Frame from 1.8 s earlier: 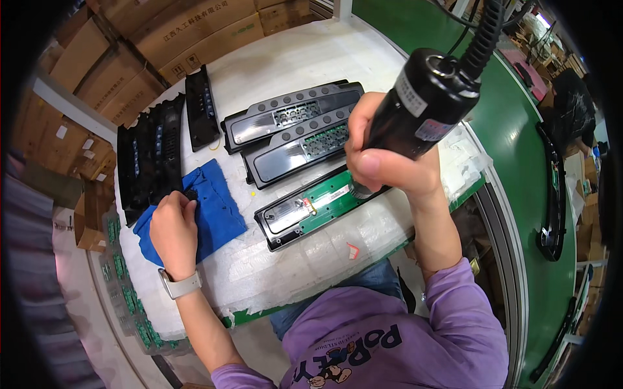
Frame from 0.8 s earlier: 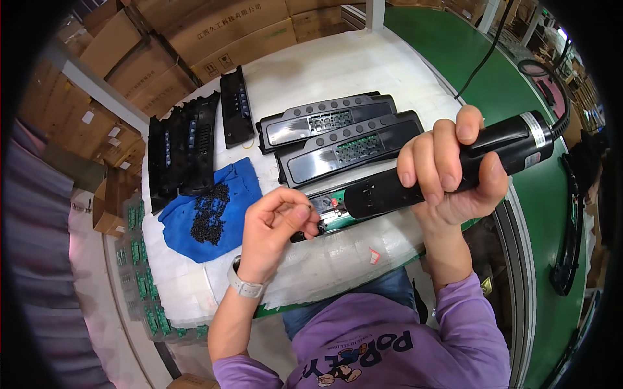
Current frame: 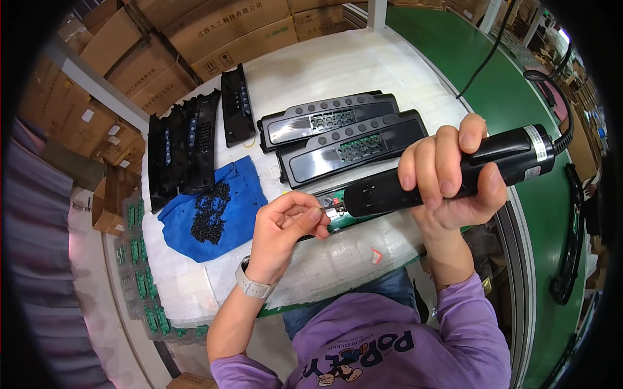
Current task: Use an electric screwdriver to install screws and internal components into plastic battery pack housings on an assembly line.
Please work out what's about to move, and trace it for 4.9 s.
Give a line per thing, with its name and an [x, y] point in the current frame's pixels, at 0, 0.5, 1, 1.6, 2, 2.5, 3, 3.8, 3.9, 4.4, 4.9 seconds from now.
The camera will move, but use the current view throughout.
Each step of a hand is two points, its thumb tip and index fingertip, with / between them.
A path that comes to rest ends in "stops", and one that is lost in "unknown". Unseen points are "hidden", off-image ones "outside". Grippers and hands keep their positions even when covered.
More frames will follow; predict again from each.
black electric screwdriver: [448, 173] [454, 168] [472, 159] [465, 183] [459, 197] [464, 180] [469, 162] [485, 148] [483, 148] [482, 154] [498, 145]
black housing with green circuit board: [339, 207] [339, 207] [339, 207] [339, 207] [339, 207] [339, 207] [358, 202] stops
left hand: [317, 212]/[319, 206] [324, 217]/[328, 213] [328, 219]/[329, 216] [338, 227]/[333, 220] [335, 222]/[332, 220] [335, 227]/[329, 221] [354, 250]/[345, 213] [342, 236]/[342, 208] [341, 236]/[342, 208] [340, 234]/[343, 208] [346, 235]/[344, 208]
right hand: [501, 174]/[471, 140] [490, 164]/[463, 136] [441, 185]/[433, 161] [403, 211]/[416, 186] [396, 218]/[411, 198] unknown

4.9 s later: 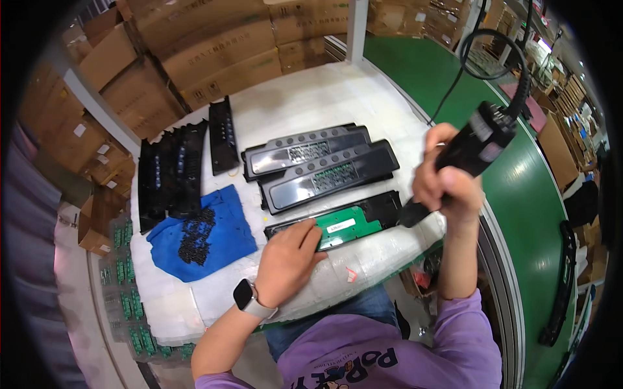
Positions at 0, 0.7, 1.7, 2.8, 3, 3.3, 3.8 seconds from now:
black electric screwdriver: [459, 163] [439, 162] stops
black housing with green circuit board: [336, 224] [330, 173] [336, 187] [366, 197] [393, 196] [512, 228] [522, 191]
glossy black assembled housing: [329, 178] [329, 178] [329, 178] [359, 222] [382, 215] [499, 236] [515, 196]
glossy black assembled housing: [307, 151] [307, 151] [352, 136] [389, 181] [421, 193] [526, 228] [531, 185]
left hand: [324, 255]/[322, 230] [312, 204]/[308, 194] [356, 207]/[366, 209] [403, 182]/[353, 176] [431, 169]/[372, 151] [256, 144]/[233, 126] [166, 178]/[163, 169]
right hand: [448, 174]/[432, 141] [382, 128]/[386, 99] [365, 140]/[364, 132] [394, 178]/[371, 176] [429, 165]/[399, 167] [541, 224]/[521, 210] [527, 190]/[538, 193]

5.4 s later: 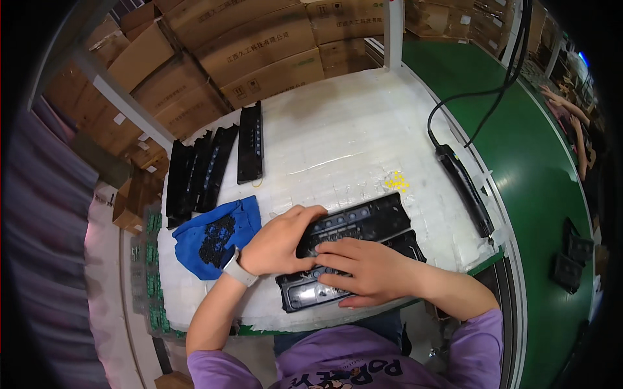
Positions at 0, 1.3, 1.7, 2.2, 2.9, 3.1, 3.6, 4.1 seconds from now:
black housing shell with buttons: [250, 143] [328, 203] [336, 211] stops
black housing shell with buttons: [350, 226] [338, 250] stops
black housing shell with buttons: [349, 280] [346, 292] stops
black housing shell with buttons: [216, 167] [216, 167] [217, 163] [215, 155] [315, 184] [318, 180] stops
left hand: [314, 256]/[322, 212] [299, 237]/[314, 223] [226, 173]/[223, 169] [222, 160]/[219, 155] [322, 200]/[326, 182] [328, 194]/[333, 177] [245, 222]/[249, 212] [187, 315]/[172, 314]
right hand: [345, 302]/[325, 278] [355, 273]/[341, 238] [357, 274]/[348, 240] [356, 274]/[347, 240] [358, 277]/[351, 242] [361, 280]/[352, 245] [366, 272]/[354, 234] [318, 326]/[316, 298]

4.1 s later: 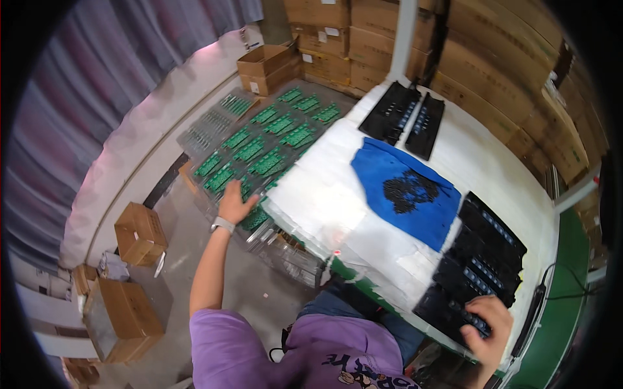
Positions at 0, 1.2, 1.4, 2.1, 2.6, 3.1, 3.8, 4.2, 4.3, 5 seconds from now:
stack of green circuit boards: hidden [227, 176] [229, 175] [215, 172] [216, 162] [274, 188] [242, 146] [444, 250] [469, 263] [455, 212]
small black-handled hand tool: [477, 324] [340, 268] [339, 269] [335, 270] [332, 267] [331, 266] hidden hidden hidden hidden
left hand: [255, 196]/[239, 180] [227, 176]/[222, 170] [231, 180]/[223, 169] [218, 167]/[212, 162] [216, 168]/[213, 159] [280, 185]/[275, 175] [248, 148]/[245, 135] [441, 266]/[448, 233] [469, 273]/[476, 246] [460, 211]/[460, 199]
right hand: [462, 330]/[473, 309] [339, 268]/[341, 258] [338, 267]/[342, 258] [337, 265]/[342, 259] [333, 263]/[340, 259] [334, 262]/[339, 256] [327, 268]/[337, 267] [443, 281]/[446, 262] [472, 283]/[467, 286] [501, 252]/[505, 237]

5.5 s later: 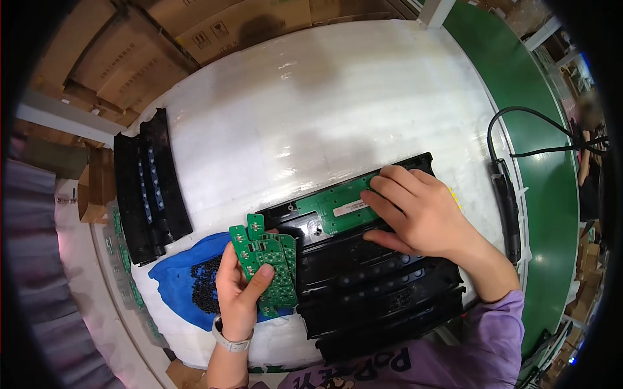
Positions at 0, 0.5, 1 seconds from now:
stack of green circuit boards: [266, 265] [256, 270] [284, 332]
green circuit board with white label: [349, 204] [345, 210] [392, 210]
left hand: [273, 266]/[258, 230] [258, 269]/[248, 233] [263, 318]/[291, 258]
right hand: [382, 224]/[377, 197] [383, 227]/[374, 203] [305, 307]/[304, 295]

